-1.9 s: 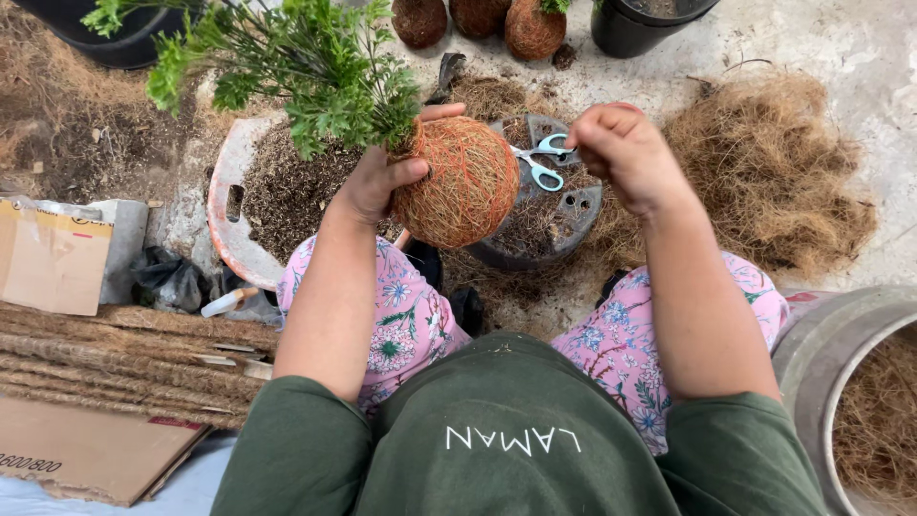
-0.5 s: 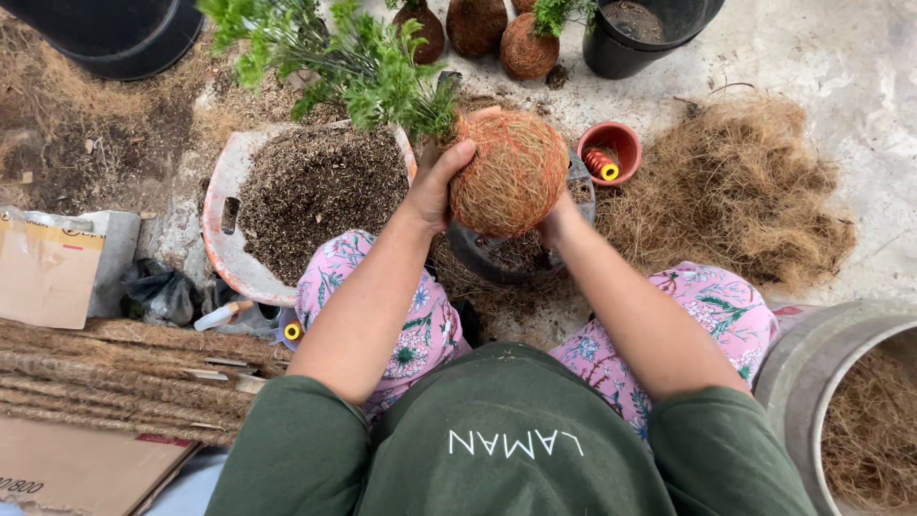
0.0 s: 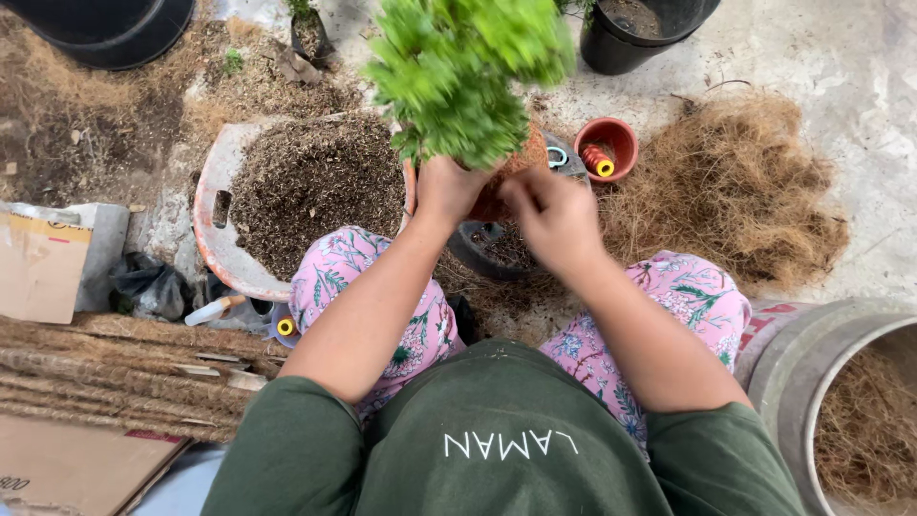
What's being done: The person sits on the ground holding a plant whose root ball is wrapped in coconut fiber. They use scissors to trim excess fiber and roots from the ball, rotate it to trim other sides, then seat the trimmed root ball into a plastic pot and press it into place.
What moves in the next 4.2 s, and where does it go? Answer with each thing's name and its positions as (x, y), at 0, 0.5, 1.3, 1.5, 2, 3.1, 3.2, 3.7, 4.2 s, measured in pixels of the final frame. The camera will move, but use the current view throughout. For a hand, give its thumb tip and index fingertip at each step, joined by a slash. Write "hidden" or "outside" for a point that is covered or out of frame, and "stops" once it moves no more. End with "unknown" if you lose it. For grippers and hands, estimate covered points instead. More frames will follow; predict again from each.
leafy plant with coconut fiber root ball: (504, 158) (504, 160) (497, 192) (490, 156) (503, 205) (508, 202) (508, 199) (496, 152) (506, 193)
left hand: (499, 157)/(484, 137) (468, 133)/(487, 99) (501, 174)/(488, 133) (472, 134)/(470, 110) (497, 187)/(518, 130) (513, 177)/(510, 145) (524, 176)/(494, 137) (480, 121)/(463, 110) (510, 172)/(496, 139)
right hand: (515, 188)/(513, 190) (458, 230)/(459, 215) (528, 175)/(531, 179) (498, 237)/(499, 235) (540, 148)/(534, 155) (549, 128)/(545, 143) (565, 127)/(560, 142) (474, 234)/(475, 250) (571, 116)/(567, 130)

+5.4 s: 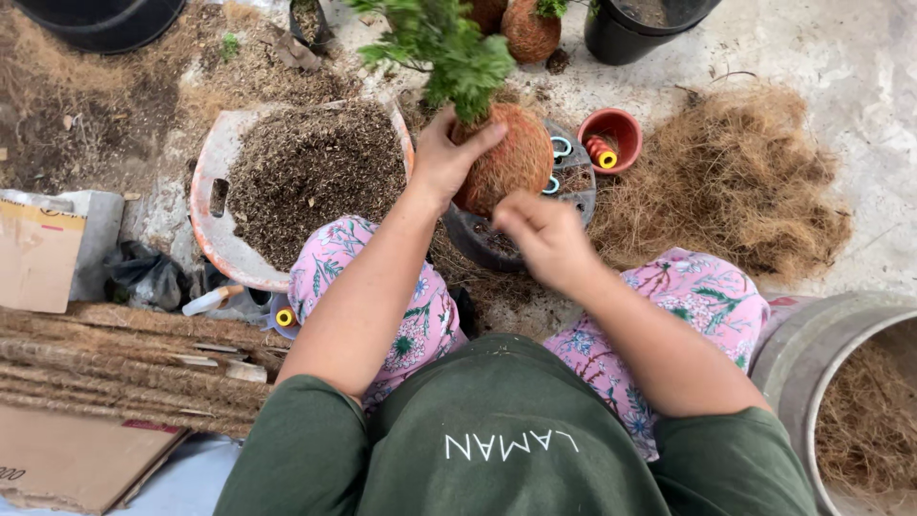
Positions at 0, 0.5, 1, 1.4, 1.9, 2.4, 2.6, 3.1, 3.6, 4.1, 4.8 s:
leafy plant with coconut fiber root ball: (502, 155) (508, 177) (505, 172) (503, 160) (507, 176) (506, 141) (509, 170) (499, 143) (510, 182) (511, 168) (501, 128)
left hand: (500, 132)/(486, 111) (497, 166)/(511, 114) (497, 156)/(481, 104) (490, 144)/(483, 130) (517, 156)/(505, 125) (478, 112)/(476, 103) (494, 142)/(495, 120) (486, 119)/(482, 111) (497, 156)/(503, 130) (516, 143)/(503, 124) (470, 103)/(470, 93)
right hand: (507, 216)/(505, 226) (535, 142)/(504, 148) (544, 151)/(515, 146) (555, 136)/(535, 134) (565, 146)/(553, 166) (494, 199)/(490, 203) (541, 137)/(532, 140) (512, 213)/(509, 228) (548, 135)/(538, 140) (560, 148)/(563, 134) (504, 217)/(499, 233)

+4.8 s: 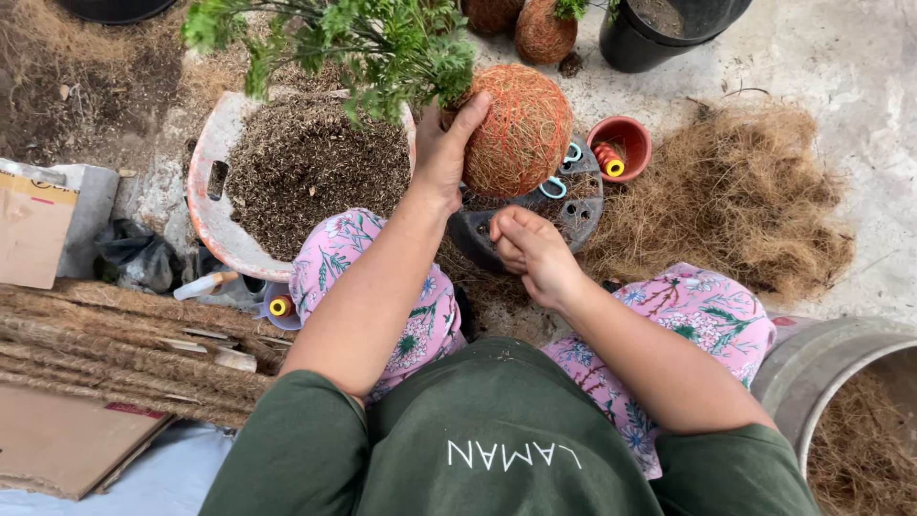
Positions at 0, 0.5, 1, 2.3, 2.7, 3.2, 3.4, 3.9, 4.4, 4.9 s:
leafy plant with coconut fiber root ball: (510, 129) (522, 175) (515, 162) (523, 154) (524, 184) (517, 199) (521, 183) (524, 172) (508, 215) (507, 156)
left hand: (481, 101)/(481, 91) (500, 146)/(503, 119) (520, 139)/(513, 118) (524, 133)/(511, 107) (507, 170)/(512, 110) (534, 193)/(527, 138) (515, 158)/(502, 80) (516, 172)/(501, 121) (486, 214)/(496, 156) (498, 156)/(479, 117)
right hand: (507, 220)/(501, 235) (530, 152)/(512, 162) (570, 153)/(565, 164) (514, 228)/(511, 233) (558, 161)/(538, 160) (567, 145)/(537, 142) (574, 139)/(538, 137) (589, 139)/(560, 127) (623, 89)/(610, 109) (525, 195)/(506, 205)

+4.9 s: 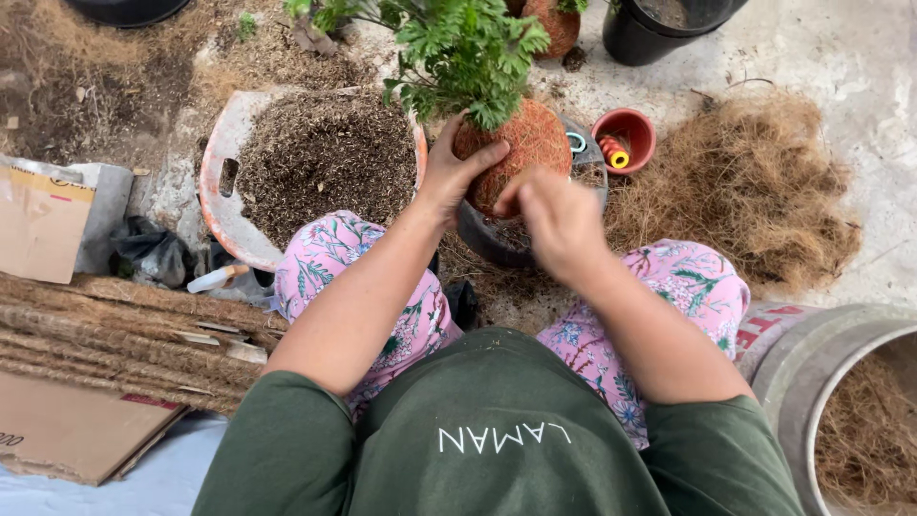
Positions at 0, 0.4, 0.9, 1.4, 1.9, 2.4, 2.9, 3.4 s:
leafy plant with coconut fiber root ball: (512, 149) (507, 132) (499, 144) (473, 159) (483, 147) (501, 156) (487, 160) (493, 153)
left hand: (502, 149)/(484, 112) (471, 118)/(471, 93) (444, 123)/(468, 106) (418, 144)/(437, 119) (457, 136)/(449, 113) (482, 142)/(470, 118) (445, 138)/(452, 123) (451, 129)/(456, 116)
right hand: (529, 185)/(511, 196) (487, 223)/(472, 238) (511, 156)/(501, 146) (533, 145)/(529, 143) (518, 196)/(521, 170) (556, 180)/(563, 176) (560, 204)/(564, 188) (519, 210)/(531, 203)

